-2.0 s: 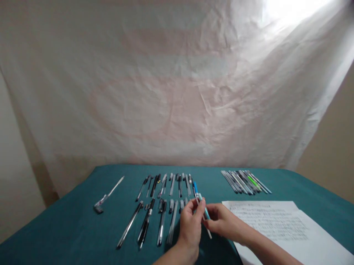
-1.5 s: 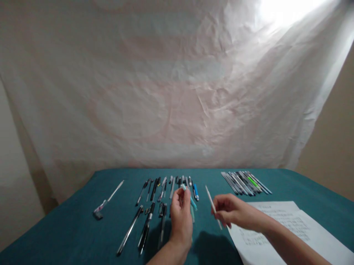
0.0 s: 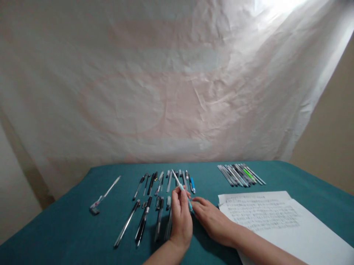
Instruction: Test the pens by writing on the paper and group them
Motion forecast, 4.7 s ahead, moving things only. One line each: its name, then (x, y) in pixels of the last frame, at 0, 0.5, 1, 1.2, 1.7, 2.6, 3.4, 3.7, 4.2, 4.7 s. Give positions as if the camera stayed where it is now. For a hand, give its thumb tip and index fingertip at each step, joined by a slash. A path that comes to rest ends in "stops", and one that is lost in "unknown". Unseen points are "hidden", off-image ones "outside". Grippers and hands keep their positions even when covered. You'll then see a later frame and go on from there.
teal pen: (188, 202) (195, 197) (205, 205) (205, 205) (205, 203) stops
white pen refill: (178, 180) (191, 183) (209, 194) (209, 194) hidden hidden hidden hidden hidden hidden
translucent pen grip section: hidden hidden (219, 165) (223, 165) (210, 181) hidden hidden hidden hidden hidden
left hand: (184, 191)/(186, 190) (196, 199)/(198, 196) (207, 209)/(210, 207) (208, 209)/(210, 207) (206, 208)/(208, 206) (207, 208)/(208, 208) (208, 207)/(210, 209) (209, 208)/(210, 208) (210, 209)/(211, 210) (210, 208)/(208, 211)
right hand: (196, 214)/(185, 210) (200, 207)/(201, 209) (217, 172)/(212, 171) (222, 172)/(216, 170) (209, 189)/(210, 190) (215, 186)/(207, 176) (210, 187)/(203, 187) (210, 185)/(205, 184) stops

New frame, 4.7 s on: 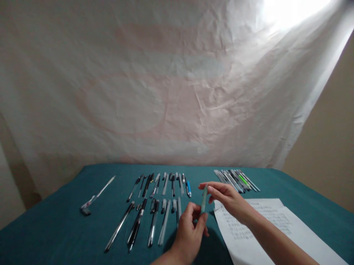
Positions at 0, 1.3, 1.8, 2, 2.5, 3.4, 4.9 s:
teal pen: (203, 206) (202, 209) (211, 208) (219, 213) (218, 212) (320, 225) (329, 227)
left hand: (207, 213)/(205, 215) (206, 212)/(202, 215) (213, 219)/(207, 202) (229, 247)/(228, 220) (225, 243)/(229, 225) outside/(248, 251) outside/(251, 261)
right hand: (209, 187)/(200, 189) (206, 189)/(198, 189) (213, 180)/(207, 184) (213, 179)/(207, 184) (210, 183)/(203, 188) (294, 216)/(291, 221) (305, 224)/(309, 231)

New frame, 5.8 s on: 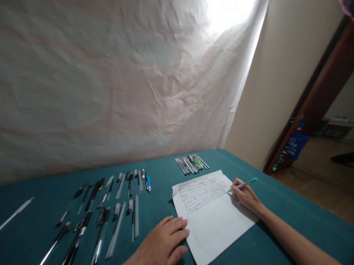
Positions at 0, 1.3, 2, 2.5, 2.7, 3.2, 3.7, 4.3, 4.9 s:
teal pen: (244, 185) (167, 216) (160, 207) (168, 180) (193, 159) (202, 163) (197, 166) stops
blue pen: (148, 183) (148, 183) (148, 183) (148, 183) (148, 183) (148, 183) (148, 183) (148, 183) (157, 193)
left hand: (186, 254)/(194, 236) (180, 246)/(183, 229) (176, 234)/(178, 224) (172, 231)/(175, 211) (172, 231)/(174, 215) (171, 232)/(175, 222) (167, 230)/(172, 220) (164, 229)/(171, 220) (160, 221)/(164, 213)
right hand: (233, 186)/(236, 191) (164, 204)/(165, 203) (170, 194)/(162, 181) (173, 181)/(174, 178) (195, 161)/(195, 162) (204, 162)/(205, 164) (172, 164)/(173, 162) (147, 184)/(148, 176) (153, 185)/(152, 185)

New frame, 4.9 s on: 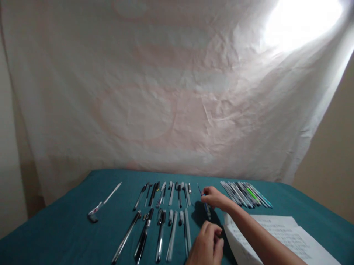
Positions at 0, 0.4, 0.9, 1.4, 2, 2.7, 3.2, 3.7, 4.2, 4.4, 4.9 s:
blue pen: (207, 209) (207, 217) (211, 215) (209, 216) (210, 219) (211, 221) stops
thin dark pen refill: (200, 191) (206, 198) (219, 188) (214, 196) (209, 201) (211, 202) (218, 204) stops
left hand: (219, 243)/(224, 236) (210, 222)/(203, 213) (213, 222)/(212, 213) (214, 222)/(212, 214) (214, 225)/(212, 219) (215, 226)/(214, 220) (218, 230)/(217, 223) stops
right hand: (204, 200)/(202, 199) (204, 212)/(204, 213) (219, 185)/(216, 193) (213, 205)/(213, 209) (196, 194)/(193, 187) (191, 192)/(191, 189) (213, 183)/(209, 184) (222, 185)/(221, 189) (222, 187)/(221, 191) (219, 195)/(219, 198) (211, 189)/(211, 196)

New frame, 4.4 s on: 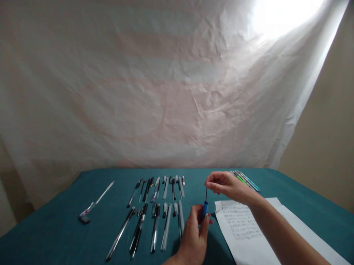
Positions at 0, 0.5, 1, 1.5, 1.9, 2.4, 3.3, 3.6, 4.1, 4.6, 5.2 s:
blue pen: (204, 211) (203, 212) (203, 211) (203, 212) (206, 212) (208, 214) (205, 208) (206, 207) (207, 207) (217, 218) (217, 218)
gray pen tip section: (183, 181) (183, 181) (183, 181) (188, 182) (219, 167) (215, 175) (205, 186) (208, 189) hidden hidden hidden
left hand: (209, 217)/(209, 212) (207, 218)/(207, 212) (206, 217)/(205, 212) (206, 218)/(206, 212) (211, 221)/(210, 216) (212, 219)/(212, 215) (208, 213)/(209, 210) (209, 213)/(211, 210) (208, 214)/(212, 210) (216, 221)/(221, 220) (217, 222)/(221, 222)
right hand: (207, 186)/(208, 189) (201, 180)/(201, 187) (182, 180)/(183, 178) (188, 186)/(191, 188) (217, 171)/(216, 171) (214, 181)/(210, 177) (205, 194)/(205, 196) (205, 197)/(210, 198) (209, 198)/(207, 199) (226, 208)/(219, 208) (224, 206)/(223, 212)

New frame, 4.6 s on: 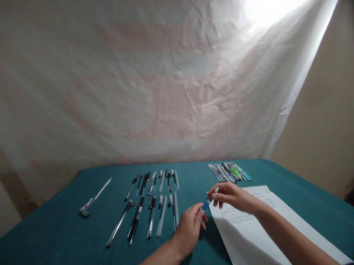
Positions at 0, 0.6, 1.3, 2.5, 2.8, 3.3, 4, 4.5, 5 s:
blue pen: (205, 206) (205, 207) (205, 205) (205, 207) (204, 207) (204, 208) (203, 206) (209, 196) (208, 201)
left hand: (205, 209)/(210, 208) (205, 210)/(210, 210) (205, 206)/(210, 208) (212, 217)/(208, 211) (211, 217)/(206, 210) (212, 217)/(206, 211) (210, 212)/(207, 211) (219, 232)/(210, 201) (217, 222)/(222, 216)
right hand: (213, 197)/(208, 198) (211, 196)/(211, 201) (209, 190)/(201, 187) (208, 187)/(210, 193) (209, 185)/(207, 190) (208, 186)/(208, 193) (206, 188)/(203, 192) (211, 184)/(206, 189) (206, 189)/(203, 196)

